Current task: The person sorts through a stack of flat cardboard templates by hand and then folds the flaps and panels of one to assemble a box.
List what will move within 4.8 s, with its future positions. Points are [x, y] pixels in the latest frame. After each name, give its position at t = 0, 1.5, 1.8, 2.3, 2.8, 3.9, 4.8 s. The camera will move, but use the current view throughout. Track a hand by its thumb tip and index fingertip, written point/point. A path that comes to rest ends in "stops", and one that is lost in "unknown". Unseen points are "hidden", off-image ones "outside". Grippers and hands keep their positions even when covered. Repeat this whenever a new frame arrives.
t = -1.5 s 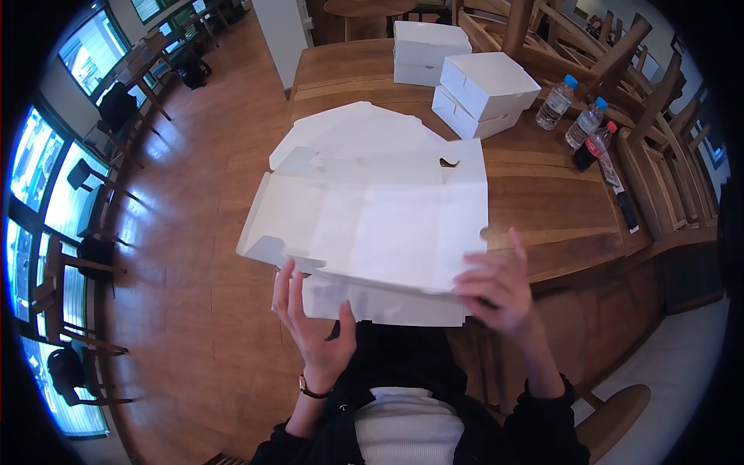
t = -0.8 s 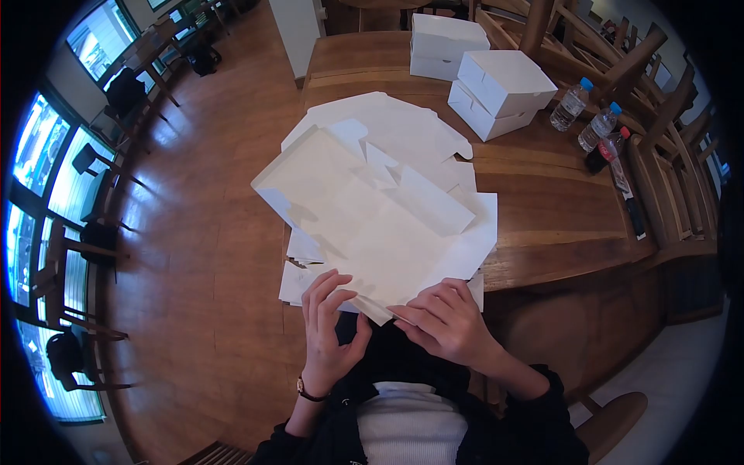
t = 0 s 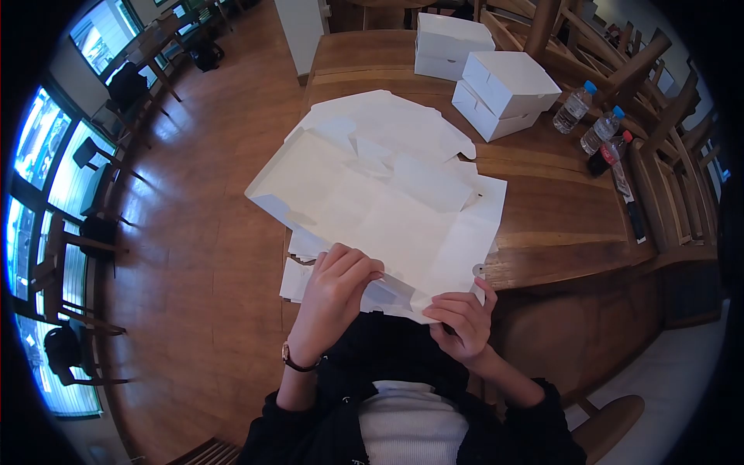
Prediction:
white cardboard box template: [378, 221] [370, 214] [372, 209] [370, 210] [368, 209] [358, 210] [375, 211]
left hand: [372, 278]/[376, 270] [367, 275]/[384, 264] [360, 267]/[368, 261] [361, 263]/[372, 254] [360, 263]/[370, 256] [358, 265]/[373, 257] [306, 261]/[319, 253]
right hand: [425, 316]/[426, 311] [401, 288]/[403, 274] [400, 279]/[403, 270] [400, 277]/[400, 268] [392, 274]/[397, 267] [397, 282]/[391, 262] [462, 265]/[458, 232]

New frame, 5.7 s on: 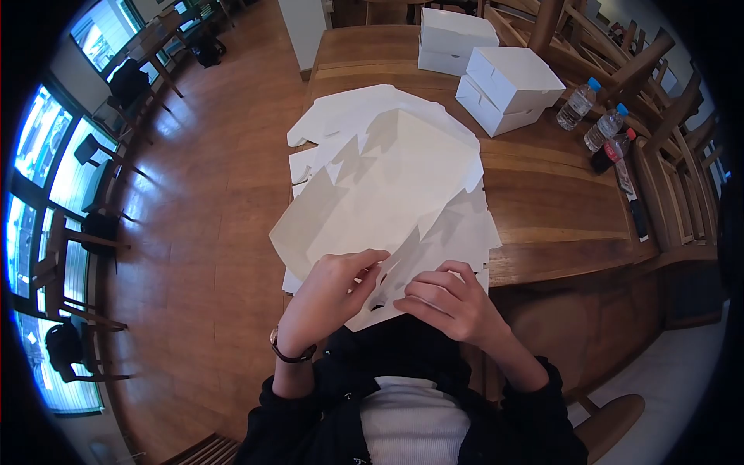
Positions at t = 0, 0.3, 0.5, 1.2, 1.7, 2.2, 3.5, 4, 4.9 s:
white cardboard box template: [378, 209] [392, 215] [393, 214] [396, 215] [396, 216] [397, 216] [396, 213] [394, 215] [388, 213]
left hand: [377, 273]/[385, 257] [381, 281]/[392, 266] [380, 285]/[395, 269] [373, 285]/[384, 275] [374, 292]/[384, 282] [370, 290]/[382, 276] [367, 301]/[363, 293] [370, 309]/[361, 301] [373, 304]/[362, 306]
right hand: [413, 310]/[401, 301] [402, 304]/[399, 300] [401, 303]/[398, 299] [398, 292]/[389, 285] [394, 298]/[383, 288] [397, 294]/[389, 282] [397, 296]/[390, 287] [402, 300]/[391, 294] [404, 297]/[391, 290]

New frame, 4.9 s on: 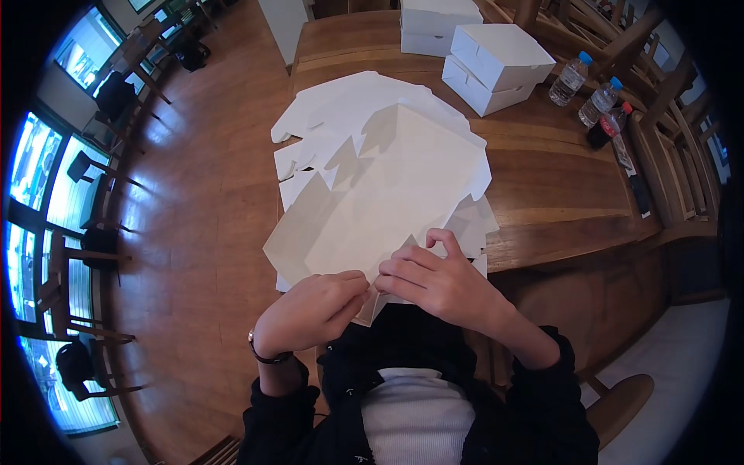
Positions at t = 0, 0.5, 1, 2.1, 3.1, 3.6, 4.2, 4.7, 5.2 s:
white cardboard box template: [374, 203] [380, 207] [388, 209] [391, 198] [380, 193] stops
left hand: [366, 300]/[355, 302] [366, 313]/[358, 309] [363, 302]/[352, 302] [364, 287]/[359, 286] [365, 291]/[363, 287] [368, 286]/[360, 281] stops
right hand: [397, 290]/[383, 284] [411, 282]/[407, 271] [441, 263]/[443, 213] [420, 262]/[413, 257] [408, 264]/[401, 256] [402, 273]/[397, 265] stops

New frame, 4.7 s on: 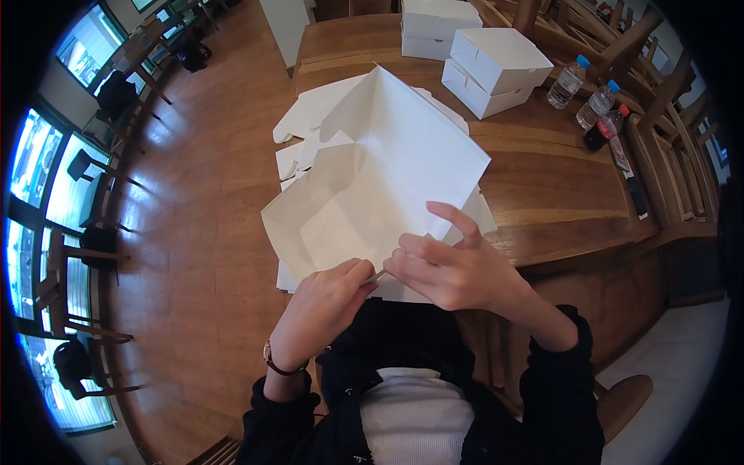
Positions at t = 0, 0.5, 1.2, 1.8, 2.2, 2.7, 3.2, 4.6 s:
white cardboard box template: [377, 192] [375, 192] [372, 192] [373, 190] [372, 192] [372, 192] [371, 188] [362, 190]

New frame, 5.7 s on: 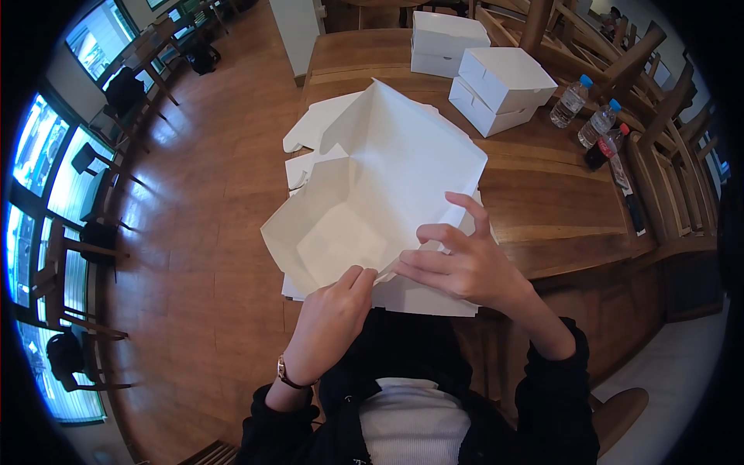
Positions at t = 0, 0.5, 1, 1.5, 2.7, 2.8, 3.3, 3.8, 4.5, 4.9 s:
white cardboard box template: [372, 203] [370, 205] [368, 205] [366, 207] [358, 214] [355, 214] [336, 224] [339, 230] [360, 222] [386, 219]
left hand: [370, 290]/[370, 285] [376, 295]/[376, 286] [376, 292]/[372, 287] [372, 292]/[371, 284] [364, 301]/[370, 288] [359, 306]/[369, 290] [380, 294]/[372, 287] [384, 291]/[386, 278] [280, 226]/[253, 200] [327, 256]/[321, 219]
right hand: [411, 274]/[408, 267] [408, 273]/[406, 268] [400, 277]/[393, 273] [407, 280]/[400, 277] [394, 295]/[383, 288] [387, 302]/[375, 299] [415, 283]/[434, 239] [395, 288]/[392, 219] [475, 252]/[497, 204] [425, 266]/[450, 207]

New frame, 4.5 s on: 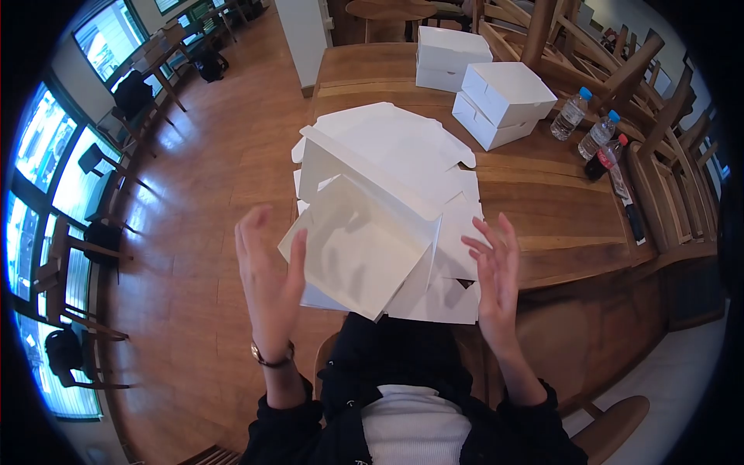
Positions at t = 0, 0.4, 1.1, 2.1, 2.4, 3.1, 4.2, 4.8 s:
white cardboard box template: [366, 230] [391, 227] [420, 223] [396, 199] [391, 202] [414, 204] [400, 195] [396, 192]
left hand: [290, 232]/[266, 206] [334, 262]/[329, 227] [377, 286]/[409, 249] [337, 230]/[343, 219] [322, 227]/[326, 222] [358, 259]/[375, 240] [364, 249]/[367, 243] [368, 271]/[379, 256]
right hand: [475, 260]/[496, 214] [427, 273]/[451, 217] [396, 292]/[405, 269] [425, 280]/[425, 278] [423, 281]/[425, 278] [414, 271]/[415, 266] [411, 265]/[416, 261] [421, 268]/[413, 262]

